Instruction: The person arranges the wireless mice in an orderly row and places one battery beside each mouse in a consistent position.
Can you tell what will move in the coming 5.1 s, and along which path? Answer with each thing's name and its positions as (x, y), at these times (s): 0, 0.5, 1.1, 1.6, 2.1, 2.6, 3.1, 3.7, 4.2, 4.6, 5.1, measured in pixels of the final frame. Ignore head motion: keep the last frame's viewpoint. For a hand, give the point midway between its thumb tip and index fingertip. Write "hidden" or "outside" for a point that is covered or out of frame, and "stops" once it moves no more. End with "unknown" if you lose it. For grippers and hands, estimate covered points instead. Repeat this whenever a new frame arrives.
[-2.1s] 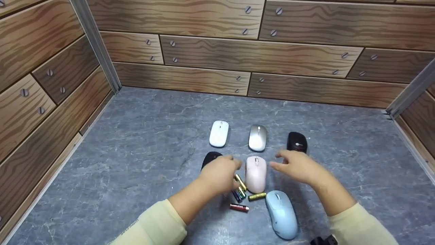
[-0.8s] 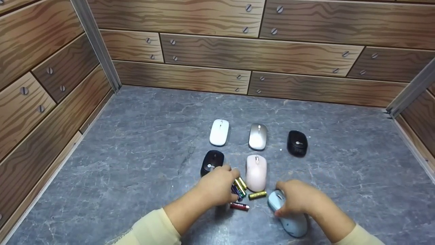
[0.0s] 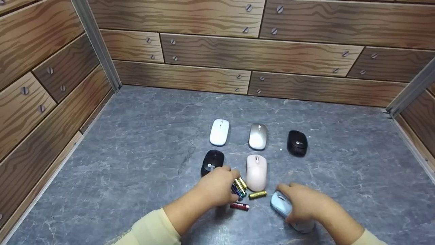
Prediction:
light blue wireless mouse: (292, 212) (294, 199) (302, 181) stops
left hand: (243, 190) (243, 185) (251, 172) (251, 173) (252, 174) (250, 173) (244, 170) (238, 175) stops
right hand: (286, 208) (290, 192) (301, 173) (302, 173) (301, 173) (301, 173) (285, 163) (252, 195) (241, 207) (243, 208) (247, 207)

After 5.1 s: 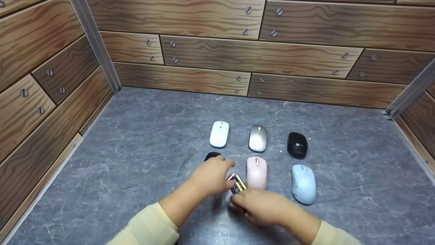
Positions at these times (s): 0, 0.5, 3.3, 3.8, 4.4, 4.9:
red and black battery: (239, 208) (264, 160) hidden hidden (309, 145) (309, 145)
left hand: (239, 176) (250, 158) (250, 150) (246, 149) (241, 156) (243, 169)
right hand: (248, 209) (269, 164) unknown

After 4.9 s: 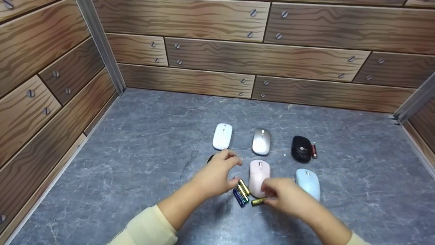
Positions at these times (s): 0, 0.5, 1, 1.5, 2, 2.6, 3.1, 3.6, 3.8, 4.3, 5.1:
yellow battery: (258, 201) (258, 202) (258, 208) (260, 208) (262, 214) (265, 213) (270, 198) (274, 172) (273, 161) (274, 142) (271, 145)
left hand: (246, 173) (245, 176) (246, 178) (248, 180) (248, 179) (249, 179) (247, 173) (246, 158) (247, 154) (244, 149) (246, 152)
right hand: (269, 197) (265, 207) (262, 209) (261, 210) (267, 218) (269, 216) (276, 203) (278, 177) (277, 166) (277, 147) (276, 153)

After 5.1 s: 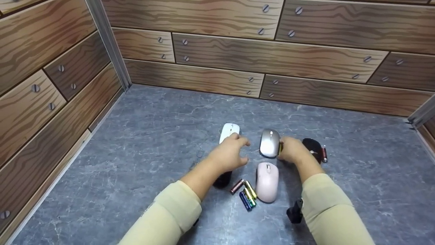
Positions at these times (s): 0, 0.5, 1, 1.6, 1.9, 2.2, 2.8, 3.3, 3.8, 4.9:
dark blue battery: (245, 201) (245, 201) (245, 201) (245, 201) (245, 201) (245, 201) (245, 201) (245, 201) (246, 211) (246, 213)
left hand: (255, 155) (254, 156) (251, 155) (249, 158) (249, 163) (247, 169) (247, 178) stops
right hand: (284, 155) (285, 156) (286, 153) (280, 154) (272, 164) (264, 176) (250, 201) (250, 201) (253, 214) (253, 214)

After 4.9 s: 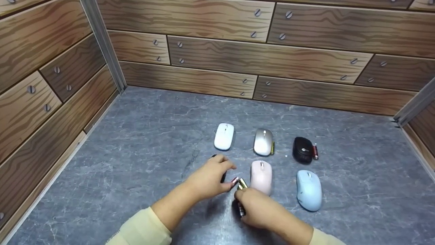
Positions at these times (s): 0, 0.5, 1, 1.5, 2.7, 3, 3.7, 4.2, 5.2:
dark blue battery: (241, 209) (241, 185) (239, 152) (237, 139) stops
left hand: (241, 178) (234, 170) (227, 156) (219, 143) (216, 145) (217, 145) (222, 147) (227, 154) (232, 168)
right hand: (248, 210) (247, 191) (243, 158) (242, 145) (239, 143) (242, 141) (250, 147) (245, 162) (237, 185)

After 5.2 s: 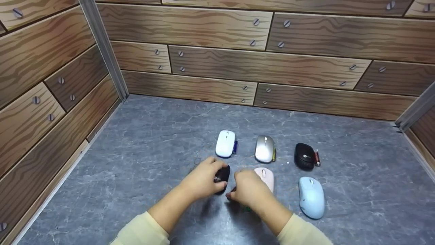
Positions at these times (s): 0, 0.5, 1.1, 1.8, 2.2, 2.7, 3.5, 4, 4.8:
pinkish red battery: (232, 192) (230, 194) (233, 188) (231, 181) stops
left hand: (233, 176) (233, 176) (229, 176) (222, 174) (221, 173) (221, 174) (223, 175) stops
right hand: (239, 193) (239, 194) (241, 189) (238, 185) (237, 183) (235, 182) (247, 198) (253, 203) (246, 208)

